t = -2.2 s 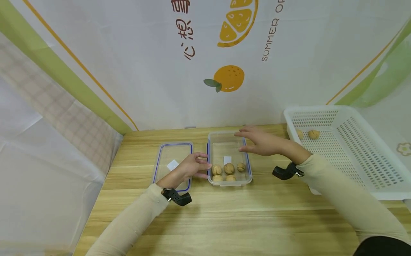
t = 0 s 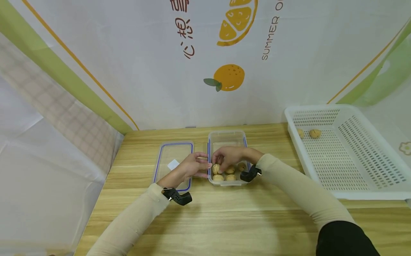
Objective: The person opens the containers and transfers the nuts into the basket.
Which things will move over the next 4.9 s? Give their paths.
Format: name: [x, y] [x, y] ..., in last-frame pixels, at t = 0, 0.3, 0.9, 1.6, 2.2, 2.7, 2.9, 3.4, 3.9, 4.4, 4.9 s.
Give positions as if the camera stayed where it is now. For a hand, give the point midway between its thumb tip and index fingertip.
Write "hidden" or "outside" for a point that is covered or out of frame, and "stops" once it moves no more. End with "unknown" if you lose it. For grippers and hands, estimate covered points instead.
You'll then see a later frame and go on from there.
tan walnut: [217, 169] [217, 168] [217, 167] [218, 159] [222, 151] [231, 142] [239, 137] [259, 125] [284, 114] [302, 111] [316, 110]
right hand: [214, 170] [213, 170] [213, 169] [214, 159] [217, 151] [226, 142] [234, 137] [255, 125] [280, 112] [300, 109] [314, 108]

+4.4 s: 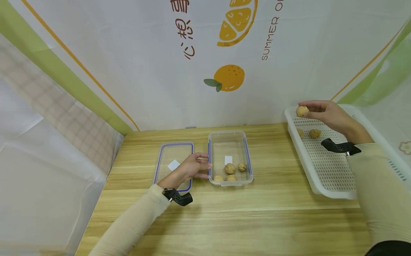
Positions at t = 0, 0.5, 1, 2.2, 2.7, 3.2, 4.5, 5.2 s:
tan walnut: [302, 111] [316, 110] [325, 115] [330, 134] stops
right hand: [299, 109] [313, 108] [324, 114] [329, 131] [328, 131] [330, 122] [280, 112] [245, 130]

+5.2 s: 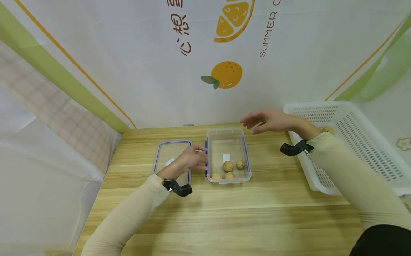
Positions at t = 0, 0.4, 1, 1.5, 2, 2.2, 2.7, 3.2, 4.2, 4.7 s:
tan walnut: [228, 166] [228, 166] [228, 166] [228, 166] [228, 166] [228, 166] [227, 167] [226, 167] [222, 149] [227, 143]
right hand: [243, 128] [231, 136] [222, 153] [221, 164] [223, 169] [223, 169] [223, 169] [221, 168] [216, 149] [222, 142]

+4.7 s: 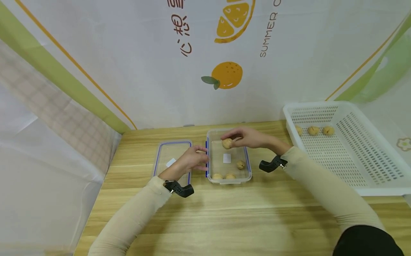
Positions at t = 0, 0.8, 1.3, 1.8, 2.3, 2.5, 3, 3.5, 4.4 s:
tan walnut: [227, 143] [259, 128] [281, 125] [300, 125] [307, 130] [306, 133] [304, 142] stops
right hand: [222, 142] [255, 126] [277, 124] [297, 125] [304, 129] [303, 132] [299, 143] [297, 145] [296, 145]

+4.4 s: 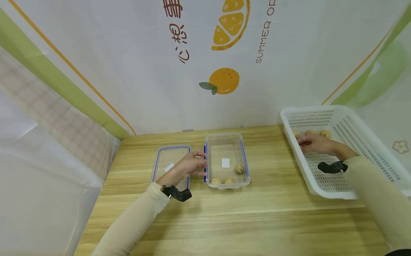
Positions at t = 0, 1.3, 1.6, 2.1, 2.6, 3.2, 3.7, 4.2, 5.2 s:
right hand: [293, 148] [291, 130] [282, 130] [269, 134] [252, 140] [235, 147] [219, 152] [213, 166] [213, 182]

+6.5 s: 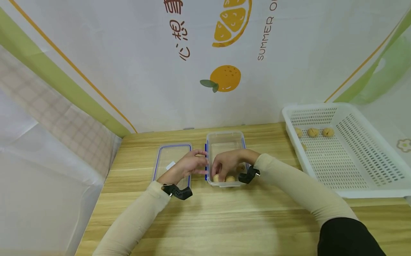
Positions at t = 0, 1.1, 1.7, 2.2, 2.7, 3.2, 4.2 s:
pale tan walnut: [217, 178] [222, 161] [228, 150] [244, 141] [262, 136] [287, 132] [313, 134]
right hand: [214, 181] [218, 162] [222, 151] [239, 142] [258, 137] [284, 133] [309, 134]

